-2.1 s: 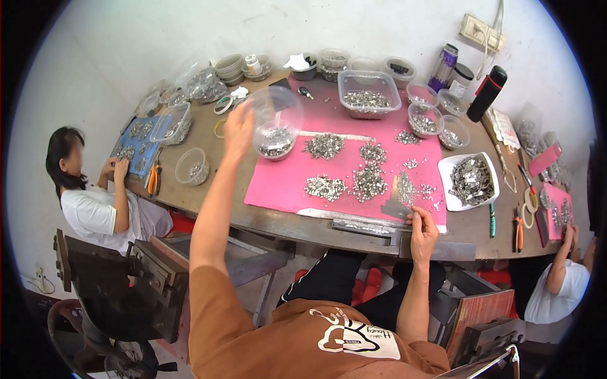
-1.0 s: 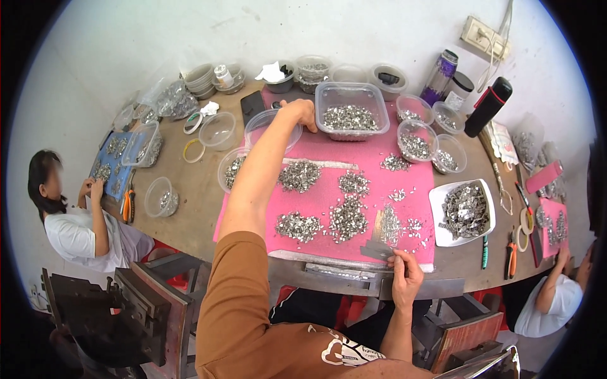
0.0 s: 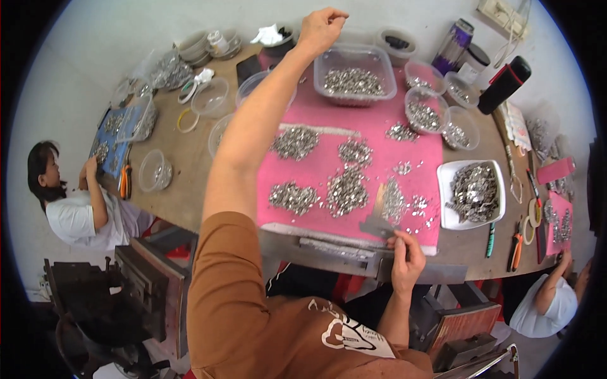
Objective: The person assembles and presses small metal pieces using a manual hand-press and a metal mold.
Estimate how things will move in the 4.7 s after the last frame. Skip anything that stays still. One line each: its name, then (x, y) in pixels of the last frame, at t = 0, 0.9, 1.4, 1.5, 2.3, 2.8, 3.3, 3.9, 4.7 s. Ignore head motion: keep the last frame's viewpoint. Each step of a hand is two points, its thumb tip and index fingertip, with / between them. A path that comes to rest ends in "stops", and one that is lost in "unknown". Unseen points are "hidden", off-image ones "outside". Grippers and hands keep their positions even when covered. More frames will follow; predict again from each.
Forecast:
left hand: (343, 23)/(343, 18) (303, 138)/(304, 132) (303, 152)/(304, 147) (313, 188)/(315, 183) (324, 216)/(325, 213) (321, 214)/(321, 211) (319, 229)/(318, 226) (328, 240)/(326, 235) (329, 246)/(330, 241)
right hand: (398, 239)/(395, 232) (329, 154)/(329, 143) (323, 162)/(324, 157) (337, 195)/(340, 189) (357, 221)/(361, 216) (353, 226)/(358, 224) (340, 244)/(342, 243) (351, 217)/(352, 212) (356, 222)/(361, 214)

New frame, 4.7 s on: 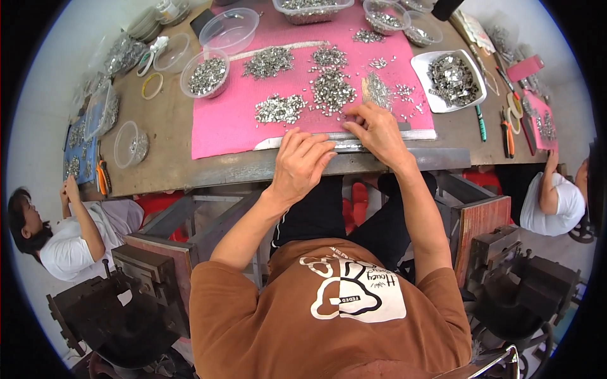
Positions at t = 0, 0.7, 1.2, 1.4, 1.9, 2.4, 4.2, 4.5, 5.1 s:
left hand: (329, 151)/(329, 144) (327, 115)/(324, 112) (308, 158)/(303, 135) (308, 160)/(303, 139) (301, 159)/(298, 142) (325, 158)/(320, 138) unknown
right hand: (348, 123)/(350, 114) (345, 118)/(347, 114) (379, 156)/(379, 134) (374, 166)/(377, 138) (368, 165)/(372, 138) (388, 118)/(390, 115) (356, 144)/(357, 142) (357, 148)/(359, 144) (356, 150)/(354, 143)

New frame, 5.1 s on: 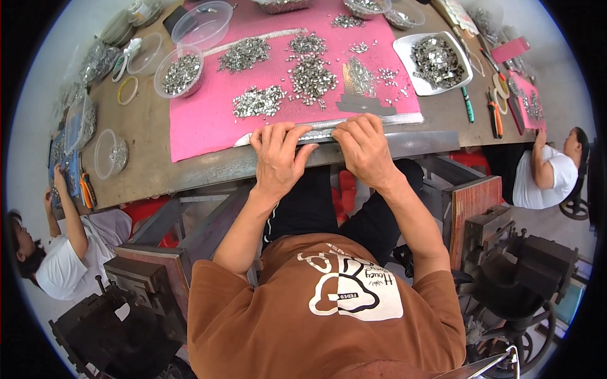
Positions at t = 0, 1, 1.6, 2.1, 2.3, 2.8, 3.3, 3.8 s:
long metal mold: (319, 135) (337, 142) (485, 235) (489, 238) (487, 237) (492, 235) stops
dark iron hand-press wheel: hidden hidden (522, 340) (522, 340) (514, 340) stops
left hand: (314, 147)/(306, 129) (299, 143)/(298, 127) (491, 211)/(498, 207) (487, 240)/(496, 223) (470, 256)/(492, 226) (472, 256)/(495, 232) (474, 255)/(496, 231) (484, 234)/(501, 217)
right hand: (341, 139)/(338, 132) (371, 169)/(382, 141) (466, 253)/(476, 261) (477, 362)/(478, 376) (472, 350)/(469, 355) (525, 365)/(522, 365) (515, 366)/(511, 369) (503, 372)/outside

